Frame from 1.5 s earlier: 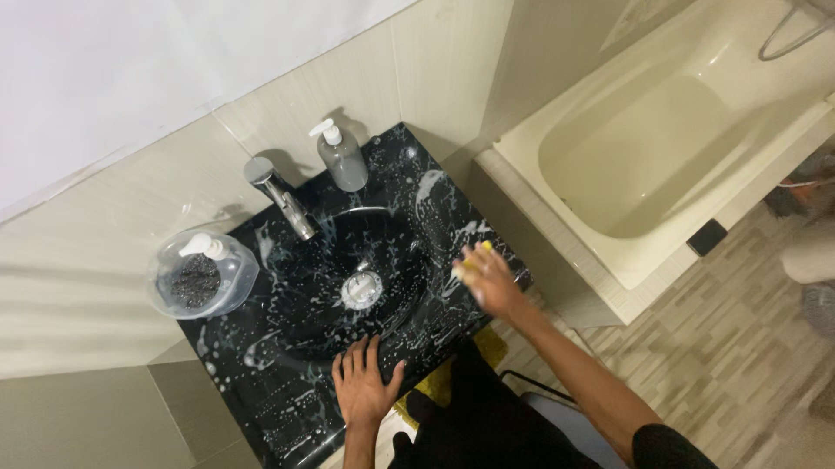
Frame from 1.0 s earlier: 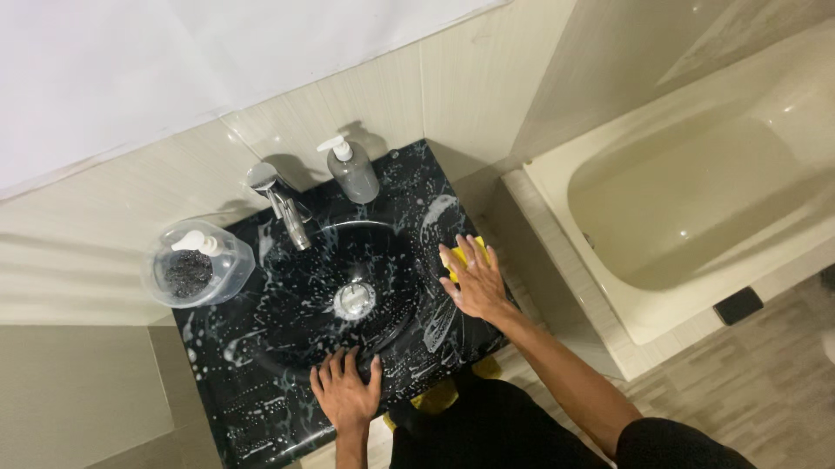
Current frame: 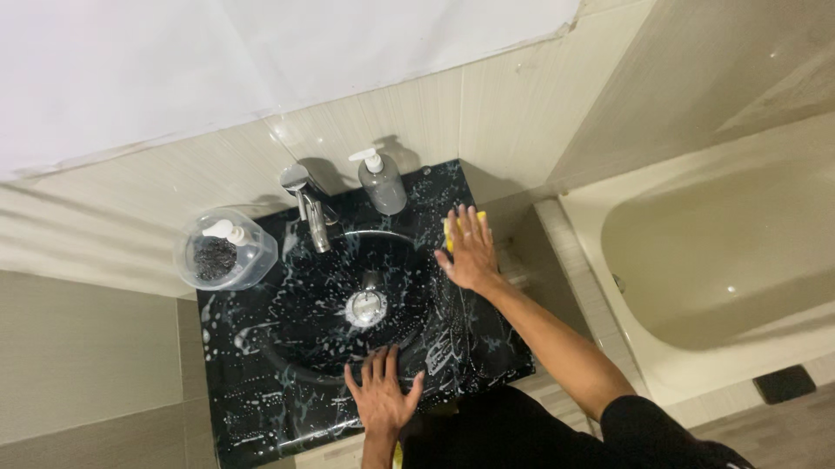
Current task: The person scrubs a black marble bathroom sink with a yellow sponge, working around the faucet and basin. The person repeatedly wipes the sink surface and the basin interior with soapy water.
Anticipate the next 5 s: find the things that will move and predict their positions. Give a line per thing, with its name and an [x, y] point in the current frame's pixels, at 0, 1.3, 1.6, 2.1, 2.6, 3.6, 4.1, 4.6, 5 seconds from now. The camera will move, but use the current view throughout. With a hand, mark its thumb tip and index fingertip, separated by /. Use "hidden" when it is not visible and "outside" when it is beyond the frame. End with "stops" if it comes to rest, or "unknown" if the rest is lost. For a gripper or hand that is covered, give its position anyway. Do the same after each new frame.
yellow sponge: [465, 231] [370, 223] [365, 225] [395, 232] [429, 265] [448, 297] [461, 306] [438, 308] [449, 320]
right hand: [436, 249]/[454, 209] [373, 230]/[355, 217] [351, 226]/[366, 221] [410, 248]/[386, 224] [435, 278]/[421, 270] [447, 300]/[436, 279] [467, 318]/[448, 297] [435, 346]/[424, 307] [445, 360]/[434, 315]

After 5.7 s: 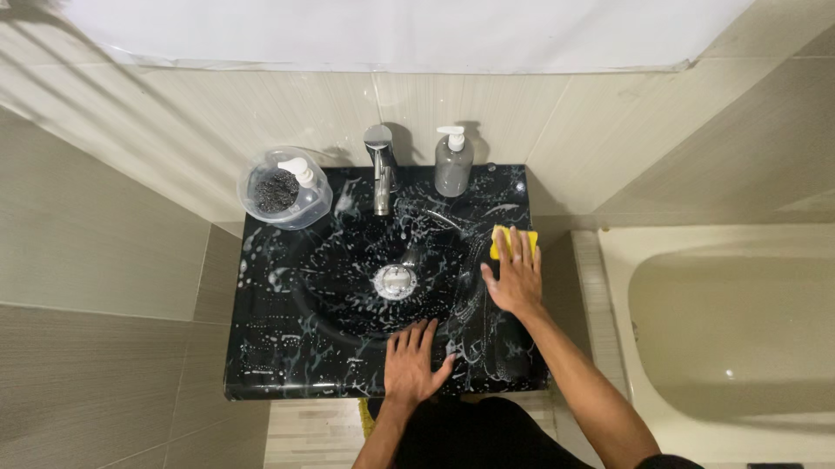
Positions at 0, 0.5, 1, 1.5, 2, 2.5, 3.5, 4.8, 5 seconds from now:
yellow sponge: [514, 245] [509, 315] [495, 232] [497, 330] [496, 236] [488, 316] [497, 236] [488, 297] [496, 281]
left hand: [451, 354]/[430, 319] [451, 346]/[435, 314] [456, 348]/[435, 314] [450, 348]/[432, 317] [448, 352]/[432, 322] [429, 354]/[433, 325] [424, 347]/[427, 321] stops
right hand: [481, 268]/[502, 230] [482, 350]/[498, 301] [466, 259]/[482, 220] [487, 373]/[479, 327] [473, 270]/[479, 231] [479, 357]/[472, 313] [493, 268]/[489, 239] [483, 337]/[474, 291] [481, 316]/[481, 273]

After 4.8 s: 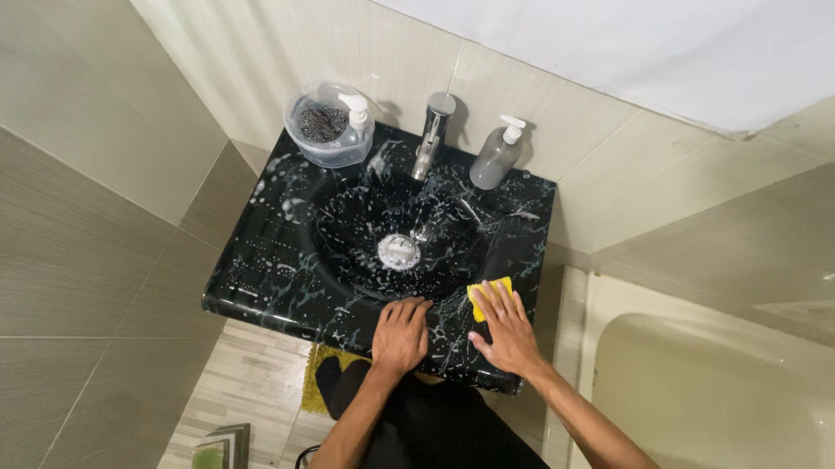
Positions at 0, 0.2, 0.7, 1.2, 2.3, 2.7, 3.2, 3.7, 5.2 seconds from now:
yellow sponge: [491, 298] [503, 287] [504, 262] [491, 271] [466, 310] [508, 282] [476, 344] [528, 257] [465, 338]
right hand: [473, 334]/[480, 289] [477, 315]/[492, 275] [475, 285]/[492, 248] [478, 290]/[474, 271] [443, 340]/[453, 300] [478, 299]/[499, 266] [448, 373]/[463, 331] [495, 269]/[521, 239] [443, 371]/[451, 330]

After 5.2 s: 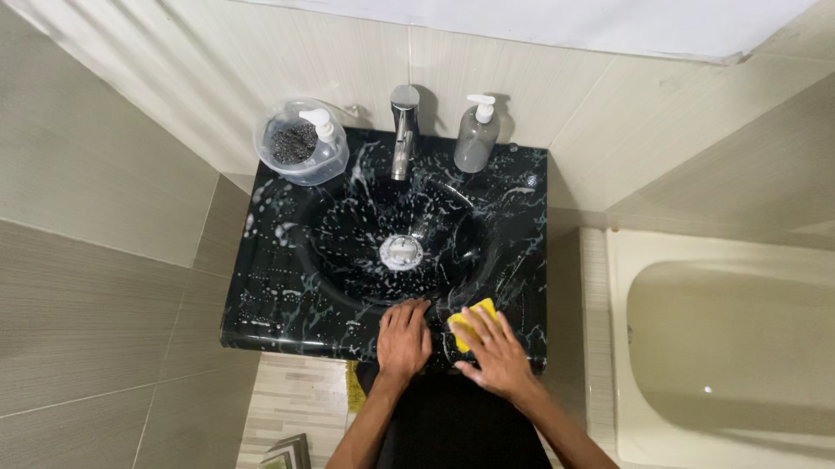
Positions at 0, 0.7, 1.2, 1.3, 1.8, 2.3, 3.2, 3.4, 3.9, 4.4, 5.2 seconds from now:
yellow sponge: [474, 324] [455, 317] [453, 286] [438, 305] [516, 299] [494, 334] [526, 360] [541, 357] [431, 343] [451, 293] [407, 310]
left hand: [423, 324]/[426, 300] [412, 325]/[417, 300] [405, 320]/[401, 298] [402, 322]/[399, 300] [397, 324]/[399, 306] [388, 328]/[393, 302] [372, 319]/[381, 297] [369, 320]/[377, 297] [357, 323]/[375, 301] [350, 315]/[362, 294] [354, 309]/[362, 292]
right hand: [458, 361]/[458, 319] [444, 356]/[446, 311] [428, 310]/[436, 284] [417, 335]/[424, 298] [475, 315]/[508, 286] [470, 333]/[492, 324] [505, 348]/[529, 335] [523, 339]/[556, 335] [404, 347]/[420, 321] [422, 297]/[435, 291] [377, 318]/[395, 297]

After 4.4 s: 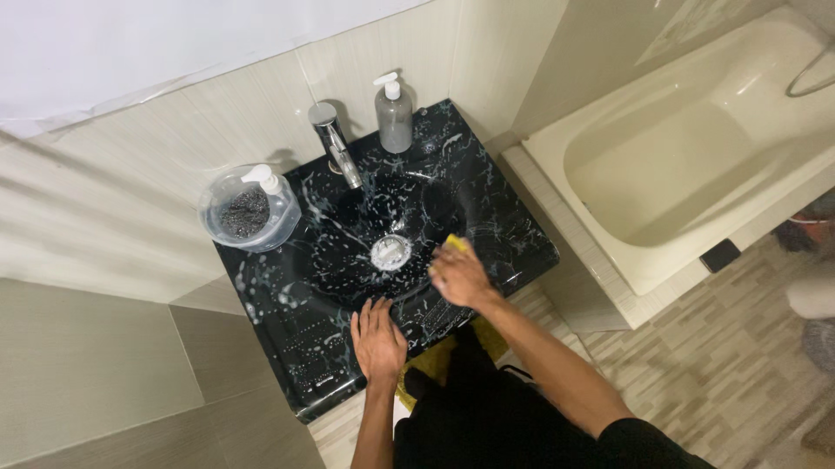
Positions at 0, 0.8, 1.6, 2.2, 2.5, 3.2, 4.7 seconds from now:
yellow sponge: [451, 253] [428, 289] [419, 291] [449, 283] [459, 282] [454, 291] [465, 290]
right hand: [432, 271]/[436, 261] [410, 313]/[410, 288] [401, 320]/[401, 290] [427, 314]/[434, 276] [438, 314]/[440, 274] [439, 332]/[435, 292] [447, 320]/[449, 283]

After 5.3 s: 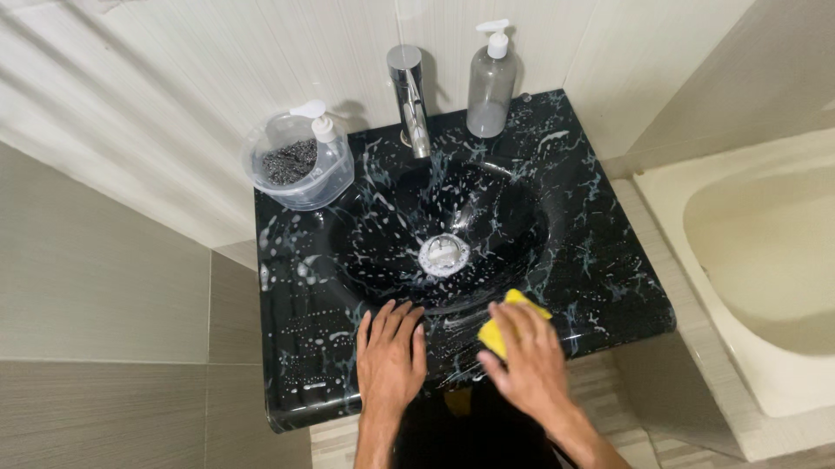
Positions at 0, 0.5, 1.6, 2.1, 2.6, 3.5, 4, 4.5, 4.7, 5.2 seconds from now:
yellow sponge: [513, 324] [441, 345] [435, 364] [514, 316] [473, 340] [444, 322] [414, 324] [421, 325] [389, 354] [414, 331]
left hand: [418, 327]/[418, 308] [400, 329]/[400, 316] [381, 329]/[393, 306] [354, 364]/[383, 303] [360, 358]/[389, 306] [367, 346]/[388, 301] [334, 347]/[362, 293] [336, 345]/[365, 293] [339, 340]/[367, 295] [345, 341]/[369, 292]
right hand: [481, 351]/[498, 303] [425, 376]/[426, 337] [410, 414]/[421, 349] [464, 362]/[498, 296] [446, 359]/[459, 321] [420, 352]/[442, 304] [392, 367]/[406, 302] [397, 370]/[409, 306] [373, 406]/[375, 337] [392, 375]/[404, 311]

